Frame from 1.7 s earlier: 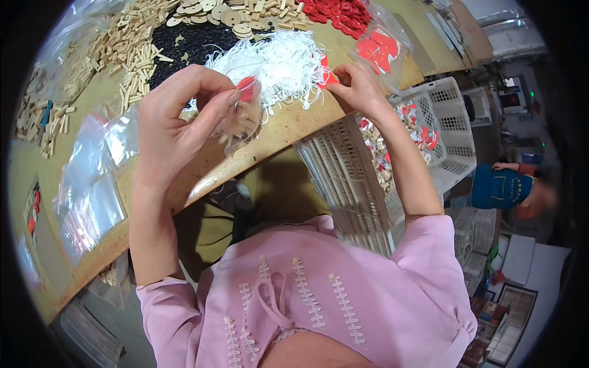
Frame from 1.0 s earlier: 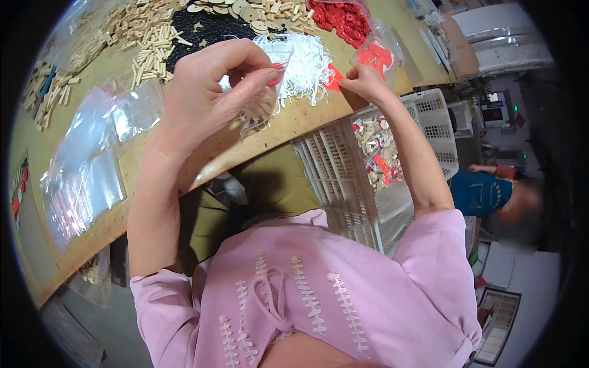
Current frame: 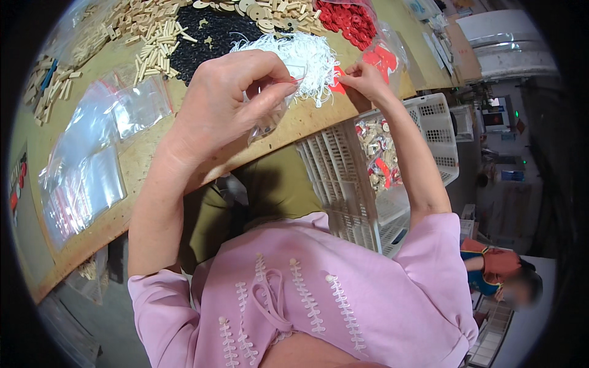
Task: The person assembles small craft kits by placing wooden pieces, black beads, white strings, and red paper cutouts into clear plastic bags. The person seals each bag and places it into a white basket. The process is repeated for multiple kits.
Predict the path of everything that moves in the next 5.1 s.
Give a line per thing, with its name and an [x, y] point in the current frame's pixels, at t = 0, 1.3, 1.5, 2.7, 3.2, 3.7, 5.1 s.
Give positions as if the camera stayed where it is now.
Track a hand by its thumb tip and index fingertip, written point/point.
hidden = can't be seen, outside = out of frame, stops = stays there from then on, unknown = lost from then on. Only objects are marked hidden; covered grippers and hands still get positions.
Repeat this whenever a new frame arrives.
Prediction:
small clear zip bag of craft parts: [267, 116] [306, 94] [308, 102] [289, 123] [277, 123] [282, 128] [260, 187]
red paper flag cutout with yellow stars: [339, 79] [351, 80] [341, 91] [299, 108] [283, 119] [287, 123] [267, 184]
left hand: [288, 87]/[277, 84] [293, 114]/[290, 105] [293, 118]/[292, 109] [294, 104]/[293, 95] [290, 100]/[290, 89] [287, 101]/[289, 93] [200, 144]/[195, 142]
right hand: [340, 78]/[346, 79] [382, 90]/[372, 76] [375, 95]/[359, 84] [311, 85]/[306, 91] [296, 91]/[287, 92] [304, 110]/[300, 103] [282, 195]/[279, 191]

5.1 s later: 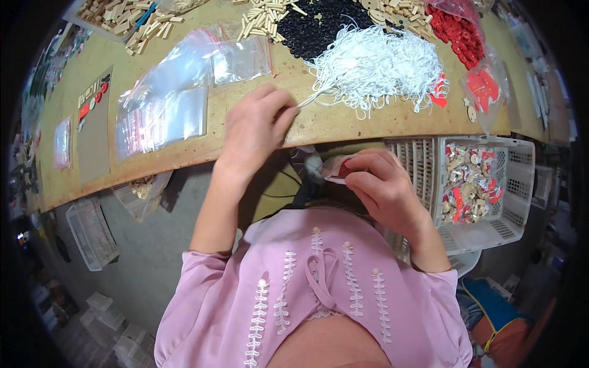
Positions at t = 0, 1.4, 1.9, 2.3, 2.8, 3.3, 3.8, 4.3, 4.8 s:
small clear zip bag of craft parts: [337, 169] [303, 174] [301, 175] [316, 151] [317, 159] [317, 152] [324, 166] [468, 171] hidden
red paper flag cutout with yellow stars: [344, 169] hidden hidden [316, 154] [317, 160] [312, 157] [331, 172] [465, 174] hidden
white string: [311, 98] [297, 156] hidden hidden hidden hidden hidden hidden hidden
left hand: [292, 111]/[288, 107] [296, 197]/[301, 168] [303, 189]/[306, 159] [300, 146]/[306, 140] [306, 139]/[309, 138] [291, 135]/[289, 137] [322, 150]/[320, 148] [333, 161]/[334, 161] [315, 135]/[312, 135]
right hand: [355, 185]/[353, 181] [317, 190]/[311, 181] [323, 174]/[321, 170] [335, 150]/[332, 142] [330, 149]/[329, 145] [338, 137]/[335, 130] [340, 151]/[342, 145] [482, 182]/[485, 174] [476, 108]/[479, 108]

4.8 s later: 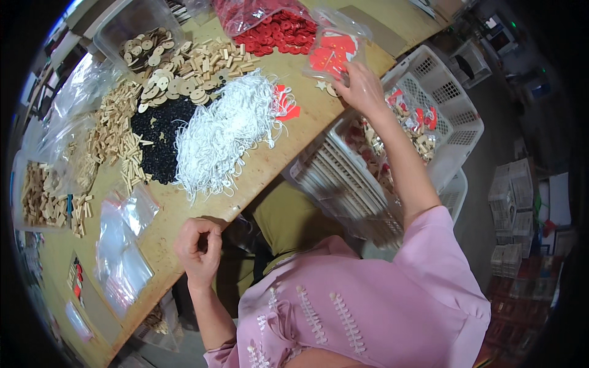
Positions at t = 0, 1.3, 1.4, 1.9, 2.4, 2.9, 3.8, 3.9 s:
clear bag of red paper cutouts: [335, 52] [320, 63] [320, 61] [320, 68] [327, 63] [333, 62] [327, 65] [327, 66]
left hand: [217, 229]/[213, 232] [316, 87]/[304, 71] [314, 84]/[303, 69] [279, 74]/[277, 64] [307, 74]/[292, 67] [314, 76]/[298, 62] [291, 113]/[283, 99] [292, 116]/[283, 100]
right hand: [340, 77]/[344, 74] [345, 58]/[351, 56] [344, 60]/[349, 59] [356, 58]/[360, 60] [365, 61]/[367, 62] [350, 58]/[366, 58] [360, 59]/[366, 57] [360, 59]/[366, 57]

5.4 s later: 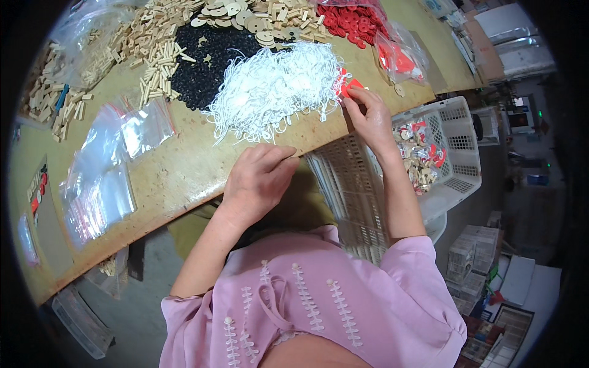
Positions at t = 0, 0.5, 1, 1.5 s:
right hand: [346, 99]/[349, 93] [352, 111]/[354, 104] [350, 111]/[354, 104] [357, 101]/[356, 103]

